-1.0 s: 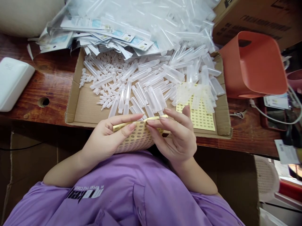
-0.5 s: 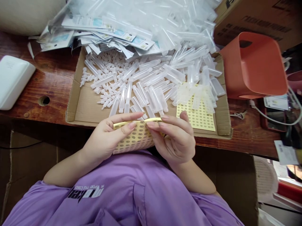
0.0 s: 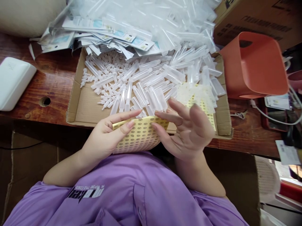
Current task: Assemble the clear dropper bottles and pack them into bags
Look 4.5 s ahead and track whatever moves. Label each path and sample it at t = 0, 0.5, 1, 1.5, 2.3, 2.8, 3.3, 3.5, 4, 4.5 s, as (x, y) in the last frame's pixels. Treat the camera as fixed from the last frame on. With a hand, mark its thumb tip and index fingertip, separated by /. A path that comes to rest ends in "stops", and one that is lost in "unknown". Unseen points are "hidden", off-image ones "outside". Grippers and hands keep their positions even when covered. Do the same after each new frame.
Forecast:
yellow sticker sheet: (138, 134) (138, 135) (138, 136) (138, 138) (125, 139) (121, 136) (90, 97) (82, 87) stops
clear dropper bottle: (115, 107) (115, 107) (115, 107) (115, 107) (115, 107) (115, 107) (115, 107) (115, 107) (131, 113) (149, 119)
left hand: (138, 119)/(141, 112) (137, 118)/(140, 112) (135, 120)/(138, 114) (134, 119)/(136, 114) (124, 121)/(125, 114) (114, 112)/(113, 103) unknown
right hand: (156, 126)/(198, 108) (153, 126)/(180, 115) (155, 126)/(178, 106) (156, 126)/(177, 121) (149, 125)/(163, 111) (161, 126)/(194, 110) (183, 114)/(204, 97) (182, 114)/(202, 97) (188, 117)/(190, 98) (187, 130)/(196, 105)

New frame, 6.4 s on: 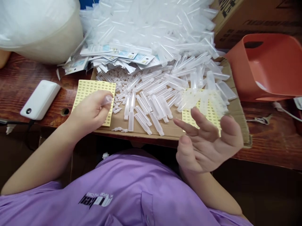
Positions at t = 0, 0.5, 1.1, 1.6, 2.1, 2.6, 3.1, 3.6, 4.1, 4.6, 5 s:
clear dropper bottle: (108, 100) (125, 103) (133, 127) (135, 132) (134, 134) (134, 139) (133, 137) (133, 139) (134, 141) (132, 137) (132, 139)
clear dropper bottle: (127, 107) (133, 111) (142, 116) (142, 119) (142, 121) (143, 123) (142, 124) (143, 124) (142, 125) (140, 122) (140, 124)
left hand: (109, 103)/(115, 103) (127, 105)/(120, 107) (139, 121)/(140, 112) (143, 124)/(143, 116) (141, 126)/(144, 118) (141, 128)/(143, 120) (142, 128)/(144, 120) (141, 129)/(145, 121) (140, 131)/(144, 122) (138, 128)/(140, 119) (139, 130)/(139, 122)
right hand: (179, 136)/(238, 124) (170, 133)/(213, 115) (156, 121)/(162, 97) (151, 121)/(171, 99) (152, 123)/(174, 103) (151, 132)/(165, 113) (154, 126)/(166, 103) (152, 130)/(170, 103) (149, 134)/(167, 118) (154, 127)/(166, 104) (152, 132)/(169, 108)

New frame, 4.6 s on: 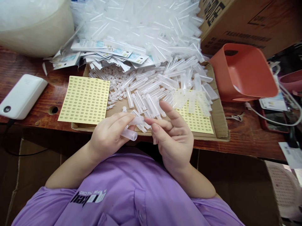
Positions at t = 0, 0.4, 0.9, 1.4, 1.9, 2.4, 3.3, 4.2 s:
clear dropper bottle: (129, 134) (129, 136) (127, 136) (126, 134) (125, 133) (123, 136) (119, 125) hidden
clear dropper bottle: (136, 120) (136, 122) (135, 124) (133, 123) (130, 123) (129, 125) (121, 118) hidden
left hand: (134, 126)/(136, 117) (135, 128)/(136, 120) (135, 129)/(141, 126) (132, 128)/(137, 130) (130, 126)/(135, 128) (130, 130)/(134, 131) (127, 123)/(129, 112) unknown
right hand: (150, 125)/(162, 102) (148, 130)/(166, 105) (149, 133)/(169, 106) (148, 134)/(165, 104) (145, 133)/(160, 104) (143, 128)/(148, 115) (156, 122)/(157, 123) (161, 118)/(164, 110)

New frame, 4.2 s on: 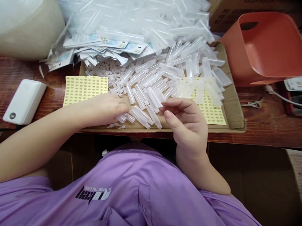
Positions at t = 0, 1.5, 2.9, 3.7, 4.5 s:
clear dropper bottle: hidden (123, 125) (107, 132) (150, 150) (147, 143)
clear dropper bottle: hidden (128, 124) (119, 124) (163, 142) (161, 138)
clear dropper bottle: hidden (138, 131) (198, 103) (203, 118) (203, 118)
right hand: (164, 113)/(167, 105) (148, 135)/(150, 137) (201, 111)/(208, 102) (173, 148)/(178, 150) (171, 141)/(175, 144)

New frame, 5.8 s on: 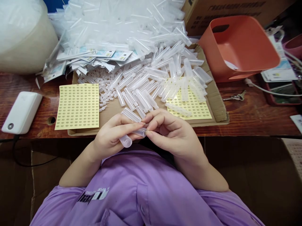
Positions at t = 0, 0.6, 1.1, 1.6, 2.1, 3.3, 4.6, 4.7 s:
clear dropper bottle: (126, 141) (124, 142) (127, 135) (128, 135) (128, 136) (127, 137) (185, 112) (202, 108)
clear dropper bottle: (140, 132) (140, 133) (139, 127) (137, 125) (136, 125) hidden hidden hidden
left hand: (139, 139)/(149, 124) (140, 140)/(148, 124) (138, 134)/(147, 119) (135, 130)/(143, 118) (136, 131)/(142, 120) unknown
right hand: (145, 133)/(150, 135) (146, 130)/(149, 124) (146, 122)/(145, 121) (137, 137)/(134, 138) (136, 136)/(135, 137) (133, 135)/(130, 133) (199, 114)/(202, 107) (231, 113)/(228, 109)

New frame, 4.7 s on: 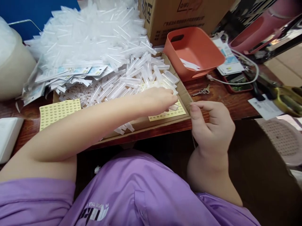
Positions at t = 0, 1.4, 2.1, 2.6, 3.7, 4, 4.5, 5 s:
yellow sticker sheet: (60, 114) (69, 126) (45, 161) (84, 152) (86, 148) (85, 148) (86, 152) (86, 151)
left hand: (166, 106)/(166, 107) (61, 113)/(50, 113) (35, 141)/(41, 134) (86, 144)/(79, 135) (87, 143)/(86, 136) (88, 144)/(86, 137) (89, 146)/(89, 140) (89, 148)/(87, 143)
right hand: (189, 109)/(187, 106) (115, 128)/(109, 127) (76, 145)/(57, 149) (91, 136)/(84, 131) (94, 137)/(82, 137) (95, 140)/(81, 136) (93, 140)/(86, 139) (95, 139)/(86, 141)

